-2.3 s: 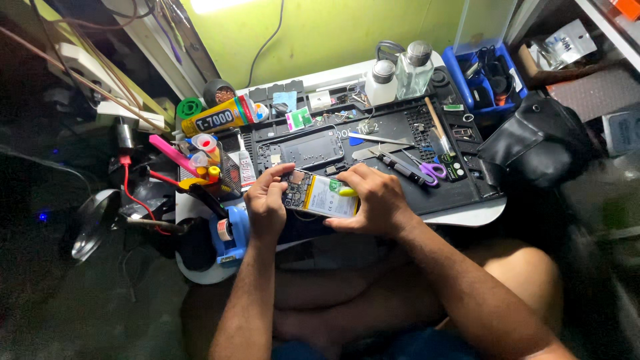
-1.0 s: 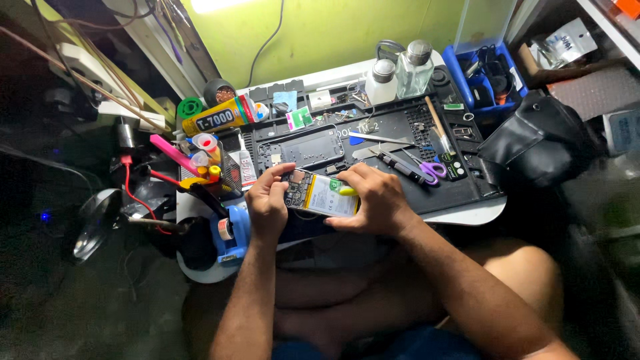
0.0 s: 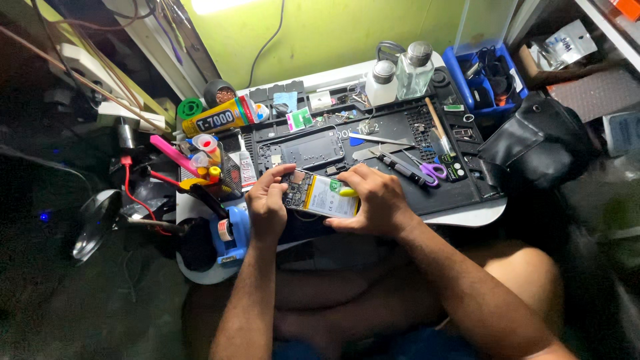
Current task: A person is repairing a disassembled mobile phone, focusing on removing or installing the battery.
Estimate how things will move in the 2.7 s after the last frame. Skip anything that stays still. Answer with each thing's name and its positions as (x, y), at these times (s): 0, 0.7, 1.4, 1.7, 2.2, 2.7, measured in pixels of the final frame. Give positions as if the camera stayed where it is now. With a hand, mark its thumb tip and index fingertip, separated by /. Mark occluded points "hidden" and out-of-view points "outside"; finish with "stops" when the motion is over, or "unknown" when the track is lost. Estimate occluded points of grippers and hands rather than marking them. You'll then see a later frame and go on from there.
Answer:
left hand: (285, 185)/(294, 164) (285, 186)/(296, 166) (281, 189)/(295, 168) (285, 187)/(297, 167) (297, 183)/(295, 164) (298, 182)/(295, 166)

